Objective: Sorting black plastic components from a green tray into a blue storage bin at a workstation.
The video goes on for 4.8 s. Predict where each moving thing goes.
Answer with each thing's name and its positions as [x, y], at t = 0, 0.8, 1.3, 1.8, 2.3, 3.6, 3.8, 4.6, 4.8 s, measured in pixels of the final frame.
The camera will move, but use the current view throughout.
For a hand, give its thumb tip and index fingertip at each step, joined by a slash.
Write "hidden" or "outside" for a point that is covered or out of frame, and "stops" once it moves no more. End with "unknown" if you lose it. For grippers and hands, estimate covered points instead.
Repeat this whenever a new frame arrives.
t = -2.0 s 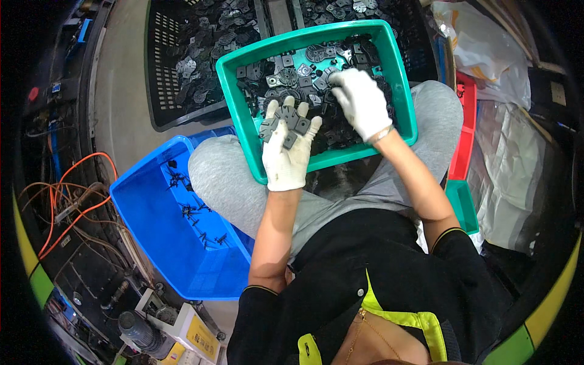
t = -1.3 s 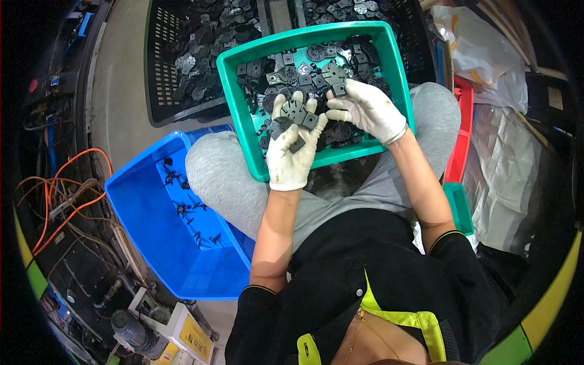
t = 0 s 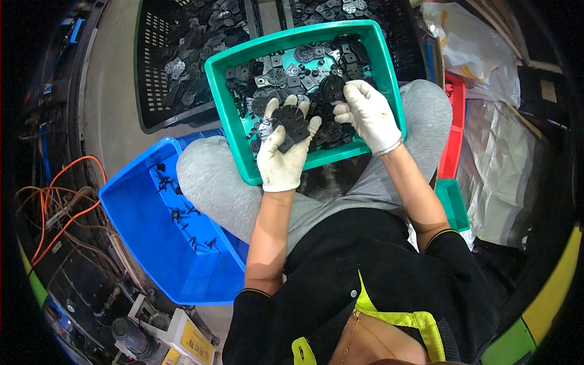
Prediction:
left hand: [279, 129]/[274, 100] [275, 132]/[276, 98] [266, 128]/[273, 100] [273, 129]/[277, 100] [275, 127]/[284, 99] [281, 131]/[283, 99] [280, 130]/[282, 99] [262, 139]/[282, 100] [283, 142]/[283, 97]
right hand: [348, 86]/[340, 88] [311, 140]/[305, 133] [294, 160]/[290, 146] [345, 69]/[357, 66] [327, 126]/[324, 117] [361, 98]/[365, 89] [363, 102]/[365, 91] [307, 159]/[294, 148] [315, 141]/[315, 125]

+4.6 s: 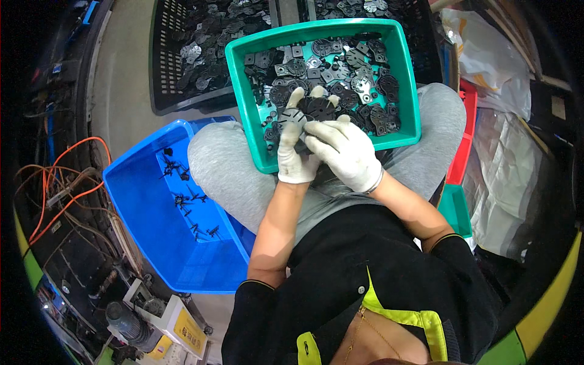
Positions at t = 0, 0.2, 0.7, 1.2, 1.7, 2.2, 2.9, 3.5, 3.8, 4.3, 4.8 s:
bunch of flat black plastic parts: [306, 113] [307, 122] [304, 129] [304, 127] [303, 132] [308, 104] [336, 112] [334, 108] [308, 117] hidden hidden
small stack of black plastic parts: hidden hidden [324, 105] [320, 108] [376, 40] hidden hidden hidden hidden hidden hidden
left hand: [280, 127]/[302, 90] [301, 131]/[303, 87] [304, 137]/[306, 89] [304, 135]/[311, 88] [299, 130]/[305, 98] [332, 104]/[318, 87] [362, 122]/[342, 96] [358, 117]/[335, 90] [320, 111]/[309, 96] [189, 36]/[194, 41] [273, 111]/[264, 98]
right hand: [322, 151]/[312, 138] [332, 134]/[334, 117] [326, 113]/[334, 98] [326, 120]/[331, 97] [371, 47]/[370, 55] [337, 110]/[334, 78] [366, 109]/[350, 87] [361, 114]/[351, 90] [338, 132]/[333, 105] [332, 100]/[326, 88] [305, 89]/[301, 83]

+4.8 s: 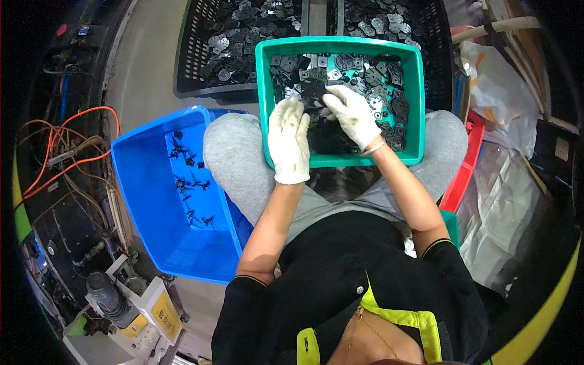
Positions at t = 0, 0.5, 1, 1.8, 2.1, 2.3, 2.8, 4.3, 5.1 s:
bunch of flat black plastic parts: [313, 93] [300, 131] [299, 136] [302, 131] [302, 129] [304, 125] [299, 125] [306, 126] [301, 123]
left hand: [291, 113]/[284, 99] [296, 119]/[294, 106] [287, 119]/[300, 109] [300, 123]/[296, 111] [300, 125]/[295, 110] [302, 123]/[295, 109] [298, 124]/[296, 110] stops
right hand: [323, 98]/[321, 91] [309, 83]/[315, 67] [345, 96]/[345, 89] [307, 84]/[314, 70] [342, 80]/[340, 75] [350, 88]/[344, 82] [319, 122]/[322, 116] [311, 145]/[316, 116] [303, 78]/[303, 65]

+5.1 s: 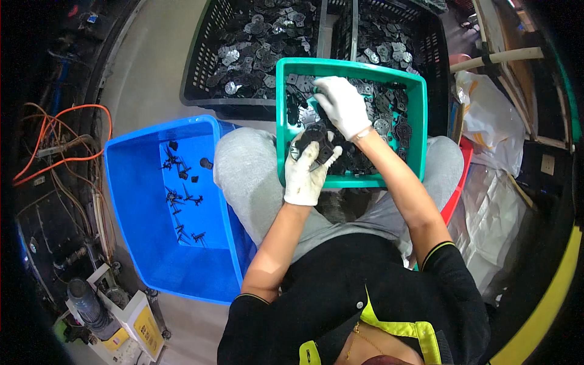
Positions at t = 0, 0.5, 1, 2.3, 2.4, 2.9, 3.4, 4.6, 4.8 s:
bunch of flat black plastic parts: [313, 143] [317, 144] [315, 149] [323, 144] [324, 144] [323, 144] [323, 141] [316, 149] [351, 117]
flat black plastic part: hidden hidden hidden hidden hidden hidden hidden [206, 176] [192, 193]
left hand: [314, 144]/[313, 131] [316, 143]/[314, 130] [318, 145]/[316, 129] [315, 150]/[320, 124] [314, 149]/[320, 124] [311, 149]/[319, 125] [317, 146]/[314, 129] [310, 150]/[306, 127] [299, 147]/[309, 127]
right hand: [316, 98]/[317, 87] [328, 88]/[326, 82] [333, 136]/[322, 126] [326, 157]/[340, 122] [326, 157]/[341, 122] [328, 156]/[340, 123] [327, 158]/[335, 127] [229, 198]/[227, 164] [278, 168]/[277, 132]

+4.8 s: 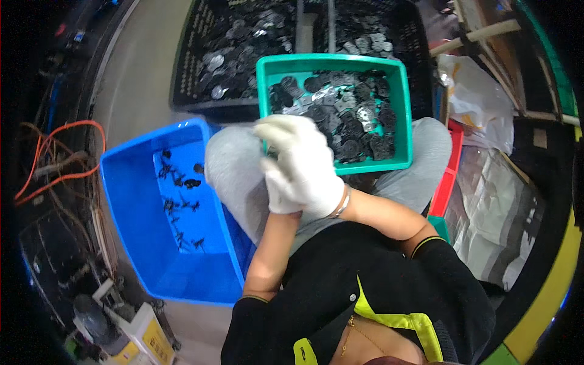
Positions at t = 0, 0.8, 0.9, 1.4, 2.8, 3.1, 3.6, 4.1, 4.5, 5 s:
bunch of flat black plastic parts: [332, 105] [402, 39] hidden hidden hidden hidden hidden hidden hidden hidden
bunch of flat black plastic parts: hidden [301, 161] [299, 157] [297, 151] [297, 144] [295, 147] [300, 148] [302, 146] stops
left hand: [283, 139]/[292, 118] [296, 141]/[303, 132] [275, 141]/[300, 130] [270, 138]/[300, 125] [295, 135]/[291, 125] [297, 140]/[289, 128] [300, 139]/[296, 128] [268, 143]/[300, 125] [306, 138]/[303, 126] [311, 147]/[298, 130]
right hand: [263, 158]/[259, 123] [403, 46]/[398, 48] [381, 54]/[381, 49] [322, 89]/[320, 78] [328, 107]/[324, 117] [304, 105]/[307, 98] [313, 89]/[311, 90] [323, 107]/[316, 104] [324, 121]/[317, 115] [319, 154]/[327, 142]

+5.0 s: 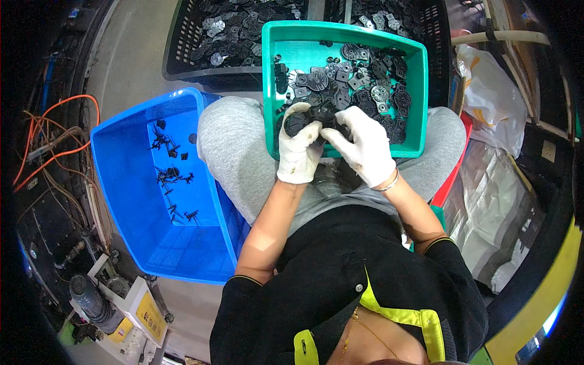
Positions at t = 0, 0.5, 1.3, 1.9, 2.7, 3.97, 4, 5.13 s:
few flat black plastic parts: hidden hidden hidden hidden hidden [314, 88] [317, 90] [339, 99]
left hand: [317, 125]/[304, 105] [318, 124]/[307, 106] [333, 121]/[315, 96] [217, 6]/[215, 15] [309, 114]/[308, 97] [293, 115]/[298, 100] [293, 114]/[298, 100] [315, 120]/[310, 101]
right hand: [326, 134]/[335, 121] [370, 74]/[367, 80] [336, 121]/[331, 113] [337, 102]/[335, 92] [323, 112]/[317, 103] [326, 94]/[328, 86] [328, 97]/[329, 90] [349, 100]/[344, 102]

